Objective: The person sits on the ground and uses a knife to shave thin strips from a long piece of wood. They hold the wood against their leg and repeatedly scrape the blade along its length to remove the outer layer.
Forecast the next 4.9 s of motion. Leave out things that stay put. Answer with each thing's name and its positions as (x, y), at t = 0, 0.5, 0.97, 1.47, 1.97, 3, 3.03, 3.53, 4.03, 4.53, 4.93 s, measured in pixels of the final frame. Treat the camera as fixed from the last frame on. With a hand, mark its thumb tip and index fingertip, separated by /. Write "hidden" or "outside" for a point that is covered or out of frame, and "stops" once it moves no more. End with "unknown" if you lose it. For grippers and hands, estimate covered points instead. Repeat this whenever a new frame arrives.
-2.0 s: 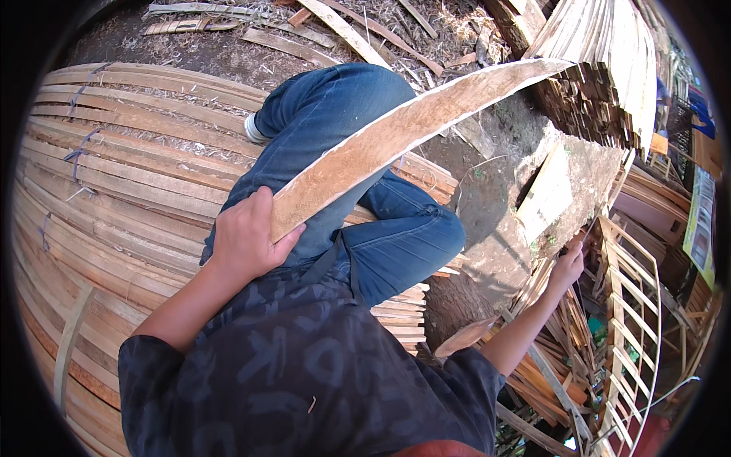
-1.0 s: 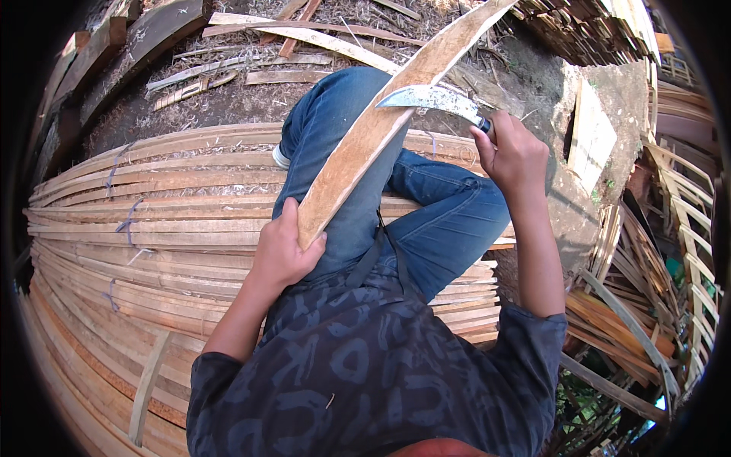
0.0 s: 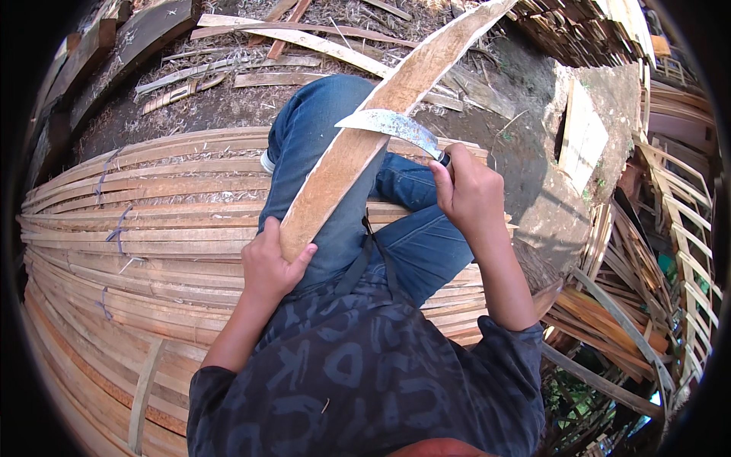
long pointed wooden slat: (356, 145) (369, 137) (348, 138) (356, 130) (361, 134) (364, 120) (364, 121) (361, 121) (361, 126) (365, 119) (361, 118)
curved knife: (407, 129) (629, 124) (402, 121) (442, 91) (492, 178) (491, 39) (490, 40) (484, 19) (466, 155) (480, 36) (481, 39)
left hand: (314, 243)/(280, 231) (317, 245)/(282, 237) (295, 253)/(280, 227) (295, 251)/(283, 224) (308, 249)/(279, 228) (318, 236)/(283, 227) (318, 235)/(283, 226) (316, 237)/(282, 224) stops
right hand: (428, 162)/(449, 160) (616, 139)/(611, 144) (422, 153)/(444, 150) (467, 100)/(495, 104) (516, 181)/(503, 197) (505, 67)/(525, 77) (505, 66)/(525, 77) (492, 51)/(509, 64) (459, 171)/(450, 182) (482, 58)/(494, 74) (489, 62)/(500, 75)

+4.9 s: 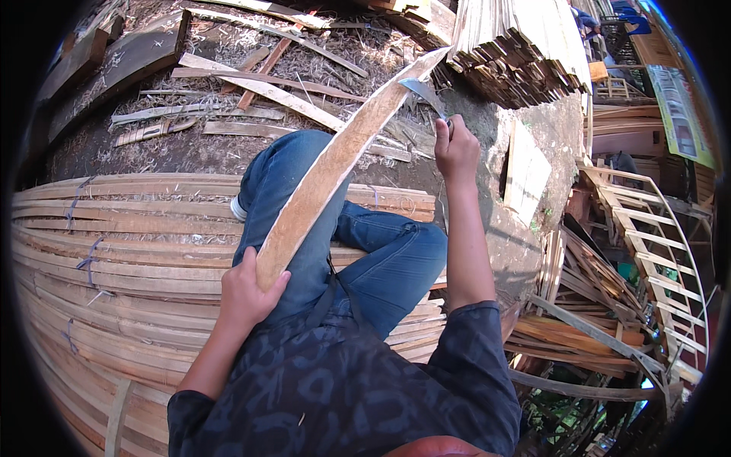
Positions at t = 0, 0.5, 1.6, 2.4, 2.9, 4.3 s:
long pointed wooden slat: (331, 168) (315, 166) (293, 147) (320, 165) (400, 192) (321, 216)
curved knife: (432, 99) (391, 118) (366, 81) (403, 208) (413, 215) (344, 240)
left hand: (287, 273)/(258, 259) (279, 272)/(253, 263) (270, 265)/(249, 252) (283, 278)/(252, 268) (322, 277)/(297, 255) (272, 299)/(246, 313)
right hand: (437, 118)/(446, 129) (411, 122)/(426, 131) (374, 107)/(383, 116) (392, 214)/(389, 234) (397, 212)/(397, 237) (363, 252)/(379, 257)

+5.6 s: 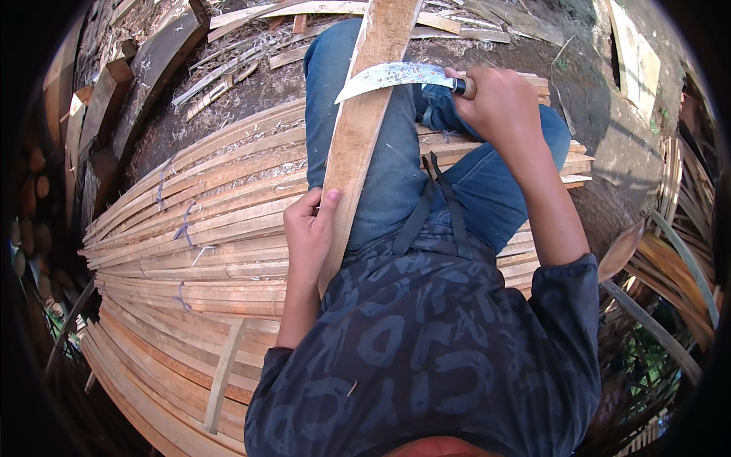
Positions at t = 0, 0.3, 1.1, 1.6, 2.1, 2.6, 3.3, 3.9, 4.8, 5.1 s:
long pointed wooden slat: (360, 120) (359, 111) (382, 99) (377, 96) (376, 84) (380, 80) (378, 65) (368, 74) (367, 75) (378, 62)
curved knife: (411, 73) (424, 39) (573, 3) (444, 30) (459, 0) outside (523, 23) (428, 28) (411, 22) outside
left hand: (335, 189)/(327, 215) (339, 178)/(328, 205) (351, 173)/(342, 200) (350, 174)/(336, 203) (351, 168)/(334, 197) (354, 166)/(339, 193) (347, 167)/(338, 194) (337, 165)/(340, 187) (342, 164)/(348, 178) (344, 161)/(350, 175)
right hand: (451, 82)/(474, 88) (467, 48)/(481, 49) (565, 21)/(574, 32) (486, 44)/(502, 48) (496, 15)/(507, 7) (509, 2)/(524, 8) (528, 36)/(543, 59) (445, 41)/(466, 59) (448, 28)/(459, 34) (552, 9)/(557, 22)

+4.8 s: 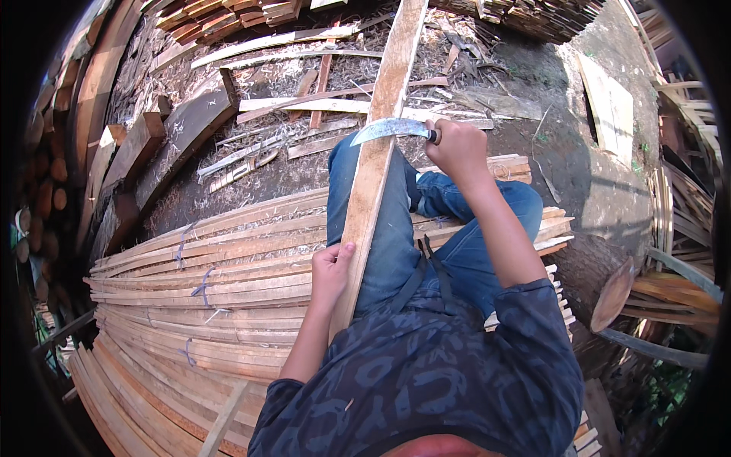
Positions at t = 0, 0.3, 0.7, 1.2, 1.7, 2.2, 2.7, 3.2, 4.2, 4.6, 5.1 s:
long pointed wooden slat: (371, 171) (379, 161) (380, 159) (380, 159) (407, 193) (399, 209) (399, 209) (407, 201) (367, 203) (363, 210) (372, 216)
curved knife: (403, 127) (516, 71) (468, 185) (463, 159) (501, 165) (444, 172) (472, 152) (494, 154) (427, 193) (403, 214) (409, 192)
left hand: (352, 242)/(356, 255) (353, 240)/(358, 253) (353, 245)/(353, 255) (366, 249)/(350, 256) (378, 255)/(350, 259) (381, 256)/(357, 260) (380, 255)/(356, 261) (379, 257)/(356, 262) (352, 276)/(306, 248) (344, 290)/(324, 294) (362, 264)/(348, 276)
right hand: (430, 130)/(439, 133) (514, 92)/(521, 101) (458, 189)/(461, 209) (455, 178)/(451, 183) (492, 200)/(496, 189) (472, 205)/(474, 186) (486, 198)/(496, 183) (494, 206)/(506, 188) (437, 242)/(439, 225) (427, 247)/(429, 232) (446, 216)/(443, 199)

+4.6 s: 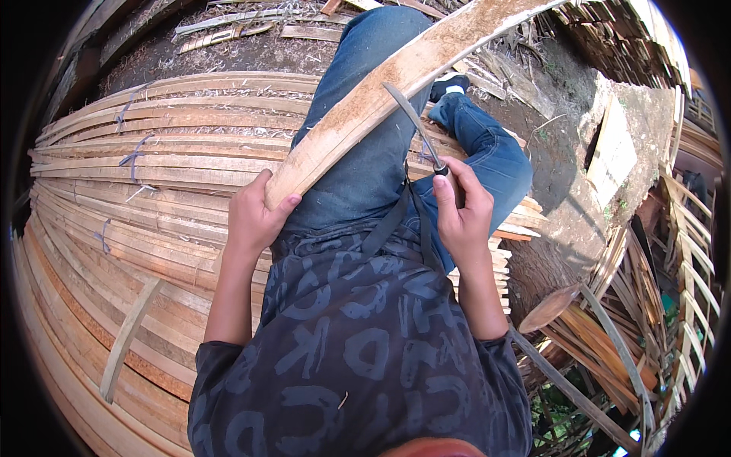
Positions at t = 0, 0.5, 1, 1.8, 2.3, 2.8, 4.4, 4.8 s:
long pointed wooden slat: (363, 105) (376, 116) (388, 97) (372, 93) (291, 79) (345, 79) (348, 115) (346, 115)
curved knife: (420, 129) (440, 107) (630, 133) (466, 69) (568, 71) (335, 126) (477, 45) (407, 67)
left hand: (304, 194)/(275, 192) (343, 168)/(314, 178) (333, 171)/(315, 173) (333, 154)/(316, 167) (269, 168)/(276, 187) (279, 169)/(278, 181) (303, 182)/(296, 192) (325, 163)/(311, 175)
right hand: (433, 179)/(442, 163) (469, 155)/(478, 135) (615, 159)/(619, 156) (498, 104)/(510, 89) (569, 96)/(567, 96) (367, 158)/(381, 143) (483, 71)/(490, 70) (434, 86)/(446, 79)

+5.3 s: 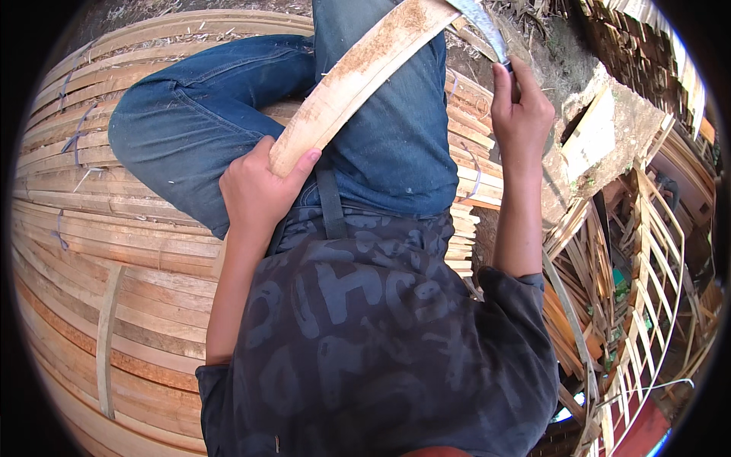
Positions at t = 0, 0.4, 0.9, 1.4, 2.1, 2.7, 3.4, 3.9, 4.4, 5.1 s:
long pointed wooden slat: (348, 82) (349, 83) (360, 75) (361, 75) (355, 85) (330, 109) (312, 132) (290, 148) (323, 128) (302, 133)
curved knife: (491, 32) (515, 40) (543, 38) (542, 31) (582, 38) (404, 84) (386, 89) (480, 56) (398, 85) (446, 40)
left hand: (318, 149)/(278, 162) (316, 150)/(276, 164) (316, 148)/(282, 157) (313, 148)/(278, 163) (317, 147)/(282, 163) (301, 135)/(290, 173) (279, 176)/(289, 197) (237, 224)/(255, 242) (283, 157)/(287, 205) (241, 246)/(260, 258)
right hand: (495, 67)/(505, 62) (516, 76)/(516, 79) (543, 59)/(548, 64) (538, 47)/(546, 51) (577, 62)/(573, 65) (426, 121)/(441, 112) (408, 117)/(426, 110) (470, 89)/(464, 94) (417, 112)/(437, 112) (453, 74)/(455, 90)

